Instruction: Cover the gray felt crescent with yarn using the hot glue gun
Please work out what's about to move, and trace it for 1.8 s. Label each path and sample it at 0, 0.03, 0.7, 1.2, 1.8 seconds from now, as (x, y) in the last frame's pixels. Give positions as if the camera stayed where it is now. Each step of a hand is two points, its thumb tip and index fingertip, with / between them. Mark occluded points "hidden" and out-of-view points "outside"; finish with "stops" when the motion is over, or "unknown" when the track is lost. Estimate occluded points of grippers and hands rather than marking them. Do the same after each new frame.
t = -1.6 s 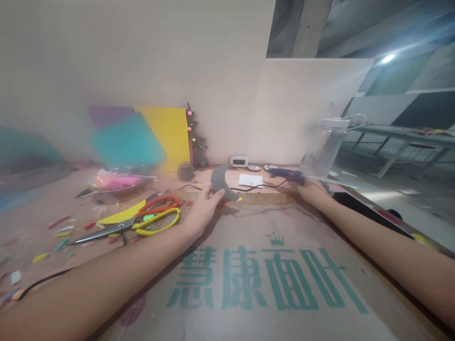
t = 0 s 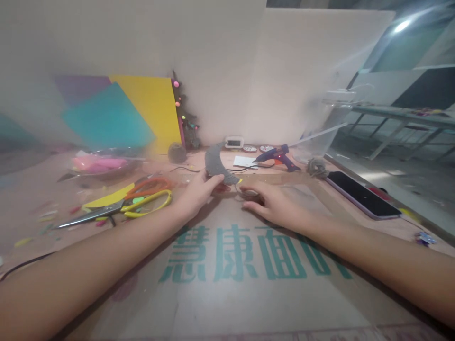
left hand: (226, 175)/(225, 175) (227, 175)/(226, 175) (232, 180)/(232, 177) (238, 189)/(236, 185) (233, 185)/(232, 190)
right hand: (245, 202)/(240, 191) (244, 204)/(239, 194) (252, 187)/(251, 192) (251, 190)/(250, 196) (245, 208)/(243, 210)

